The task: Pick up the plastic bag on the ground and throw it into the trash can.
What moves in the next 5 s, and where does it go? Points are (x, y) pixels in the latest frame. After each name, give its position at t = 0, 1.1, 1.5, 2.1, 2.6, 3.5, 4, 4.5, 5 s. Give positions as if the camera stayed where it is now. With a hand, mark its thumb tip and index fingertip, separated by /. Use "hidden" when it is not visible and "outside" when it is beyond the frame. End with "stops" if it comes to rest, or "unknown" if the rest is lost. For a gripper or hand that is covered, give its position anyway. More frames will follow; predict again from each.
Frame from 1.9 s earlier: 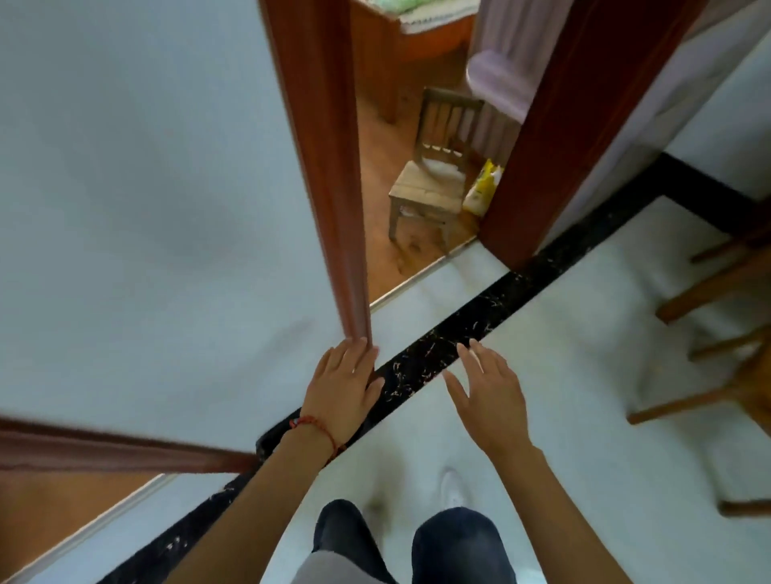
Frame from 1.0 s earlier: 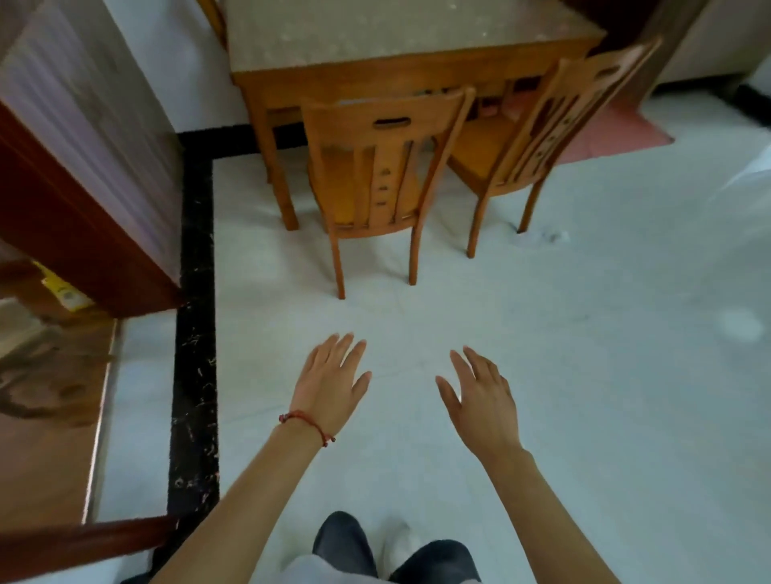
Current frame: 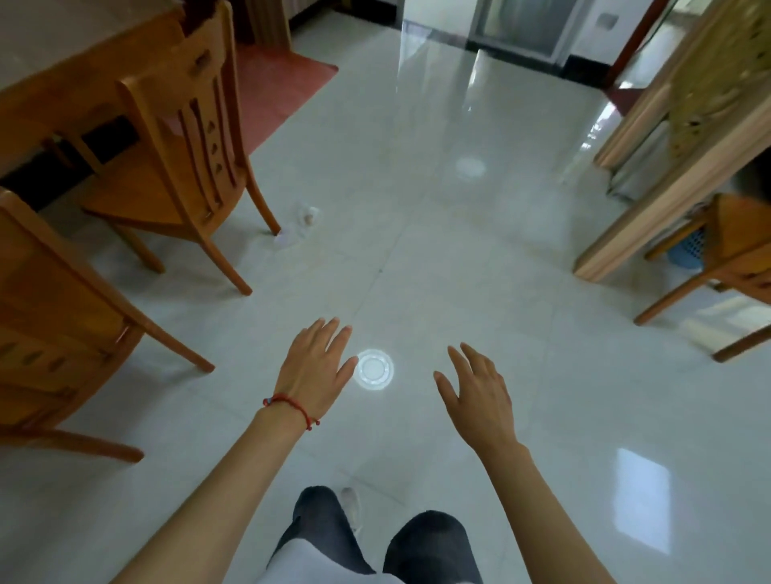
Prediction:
left hand: (352, 355)/(340, 339) (451, 131)/(432, 152) (431, 88)/(417, 101) (377, 74)/(362, 91) (329, 83)/(312, 92) (291, 140)/(281, 155) (288, 210)/(281, 212) (279, 232)/(276, 245) (276, 233)/(270, 243)
right hand: (438, 373)/(452, 346) (497, 152)/(504, 146) (479, 96)/(485, 92) (405, 57)/(399, 62) (354, 72)/(347, 72) (312, 130)/(307, 131) (313, 186)/(307, 185) (309, 205)/(305, 206) (312, 207)/(306, 205)

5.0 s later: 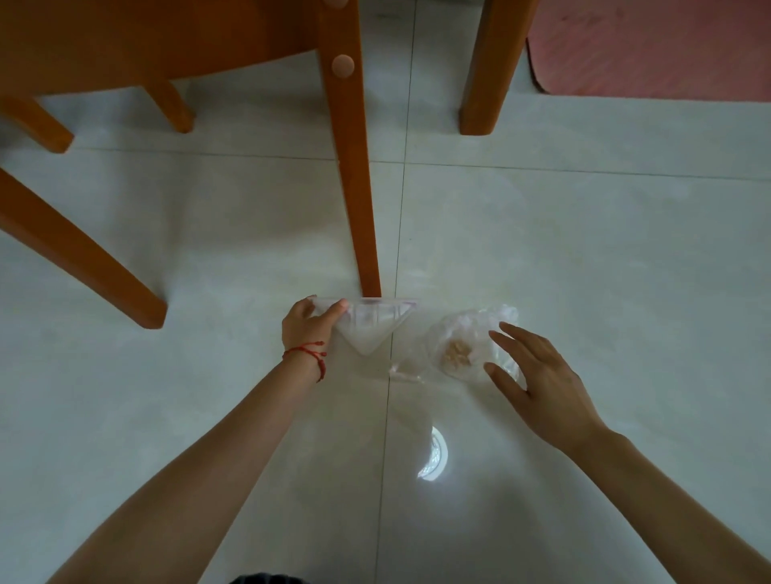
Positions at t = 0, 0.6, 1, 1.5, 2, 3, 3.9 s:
flat triangular clear plastic bag with purple print: (367, 321) (403, 315) (409, 304) (397, 322) (390, 323) (495, 318) hidden
crumpled knotted plastic bag with scraps: (464, 346) (464, 346) (464, 346) (467, 340) (470, 348) outside hidden
left hand: (342, 296)/(316, 295) (362, 303)/(356, 303) (367, 312)/(362, 314) (376, 327)/(358, 341) (358, 335)/(349, 342) (238, 409)/(262, 423) unknown
right hand: (488, 366)/(490, 334) (495, 354)/(497, 323) (499, 350)/(501, 319) (457, 356)/(486, 312) (475, 343)/(484, 330) unknown

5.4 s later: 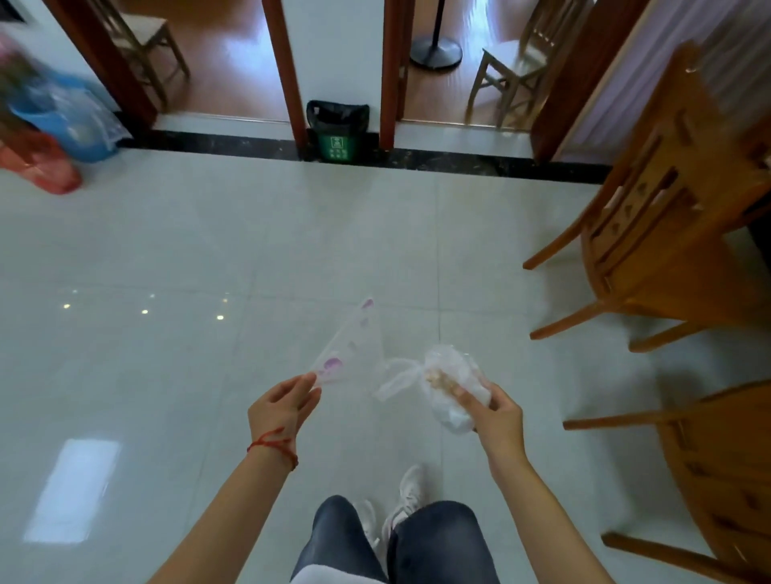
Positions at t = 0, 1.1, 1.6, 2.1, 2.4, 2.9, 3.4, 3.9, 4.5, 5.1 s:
flat triangular clear plastic bag with purple print: (355, 348) (308, 67) (307, 2) outside outside (325, 30) (334, 56) (326, 52) stops
crumpled knotted plastic bag with scraps: (448, 384) (394, 167) (386, 110) (382, 80) (377, 84) (376, 105) (380, 121) (374, 126) (349, 122) (345, 125)
left hand: (313, 378)/(312, 376) (285, 112)/(285, 113) (288, 45)/(287, 48) (300, 5)/(299, 14) (303, 15)/(303, 19) (311, 54)/(311, 60) (321, 75)/(319, 81) (316, 70)/(318, 74) (313, 73)/(311, 75) (316, 53)/(312, 59)
right hand: (452, 387)/(462, 377) (379, 109)/(384, 107) (370, 43)/(375, 42) (370, 12)/(375, 8) (362, 19)/(366, 19) (362, 49)/(365, 50) (367, 70)/(370, 72) (362, 77)/(365, 79) (340, 76)/(346, 82) (345, 52)/(351, 52)

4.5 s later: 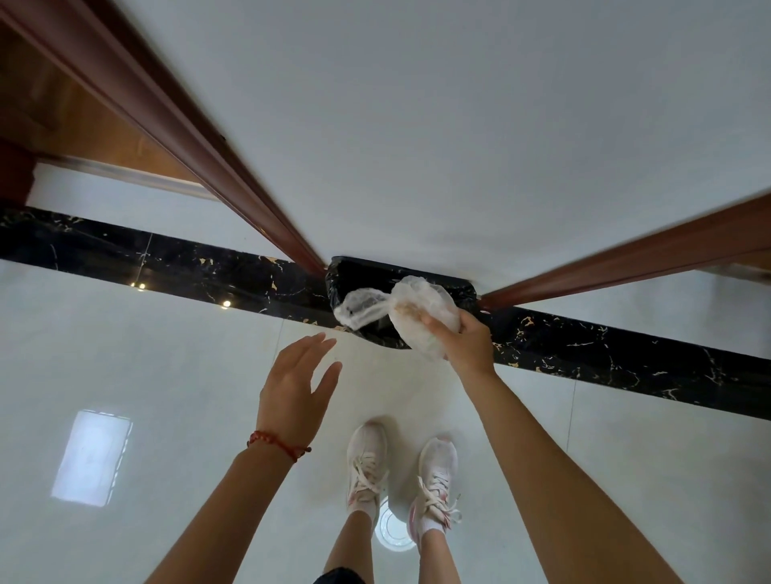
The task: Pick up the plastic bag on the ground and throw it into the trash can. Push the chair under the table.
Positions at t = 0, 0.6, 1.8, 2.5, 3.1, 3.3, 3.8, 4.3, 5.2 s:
right hand: (422, 316)/(433, 315) (458, 341)/(477, 307) unknown

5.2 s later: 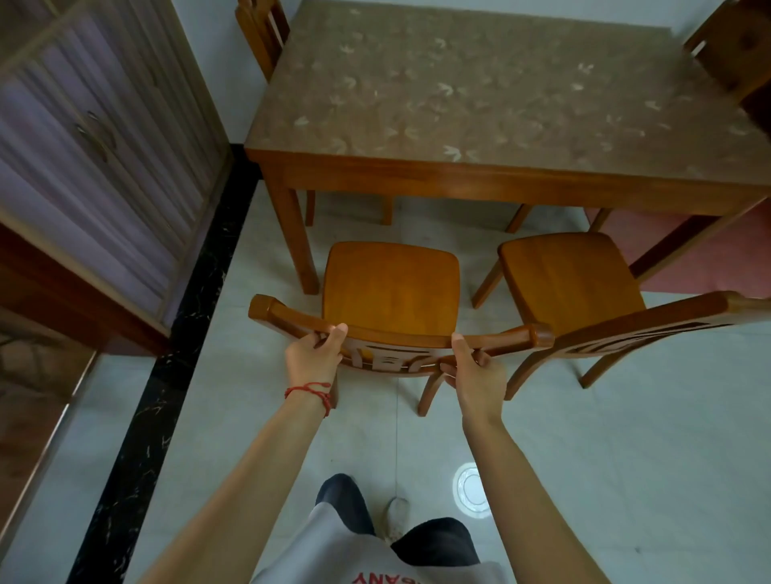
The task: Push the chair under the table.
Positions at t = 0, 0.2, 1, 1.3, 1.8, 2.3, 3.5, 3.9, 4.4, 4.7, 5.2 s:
wooden dining chair: (390, 337) (391, 336) (388, 308) (395, 285) (404, 251) (403, 227) (403, 213) stops
left hand: (342, 321)/(343, 337) (345, 321)/(344, 336) (355, 276)/(355, 289) (363, 238)/(363, 257) (381, 190)/(382, 202) (381, 155)/(381, 166) (380, 137)/(383, 153) (406, 179)/(395, 168) (496, 221)/(489, 213) (543, 258)/(546, 245) (617, 368)/(630, 357)
right hand: (455, 332)/(449, 347) (453, 331)/(447, 345) (457, 286)/(448, 297) (459, 248)/(450, 264) (466, 196)/(461, 210) (460, 158)/(456, 179) (457, 143)/(450, 160) (475, 192)/(487, 188) (543, 252)/(561, 252) (584, 303)/(605, 313) (670, 450)/(667, 483)

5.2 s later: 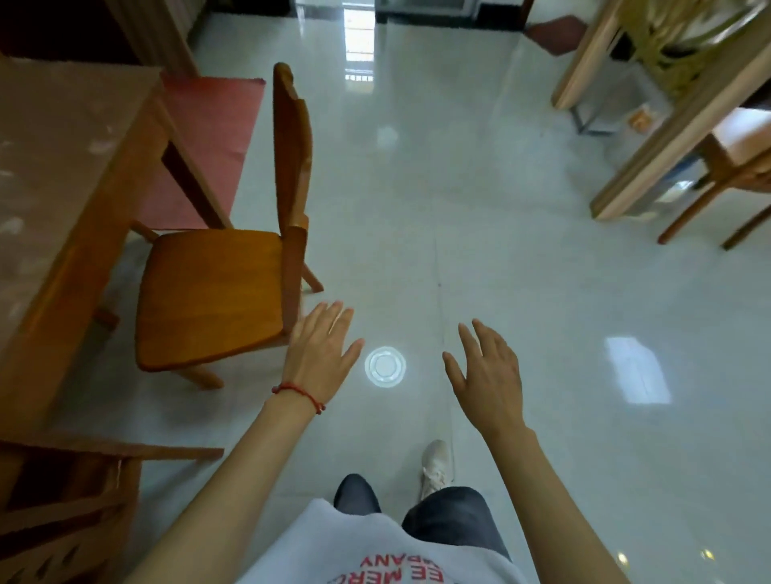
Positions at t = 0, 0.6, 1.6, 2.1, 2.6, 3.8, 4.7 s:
wooden dining chair: (265, 283) (265, 283) (265, 283) (265, 283) (265, 283) (266, 267) (241, 276)
left hand: (359, 345)/(344, 323) (475, 265)/(452, 254) (438, 109)/(419, 115) (415, 97)/(394, 110) (408, 148)/(387, 178) (302, 163)/(318, 172) (243, 183)/(262, 189)
right hand: (448, 342)/(460, 335) (553, 275)/(557, 267) (489, 94)/(490, 97) (446, 67)/(435, 71) (407, 106)/(387, 113) (293, 97)/(312, 119) (247, 108)/(268, 131)

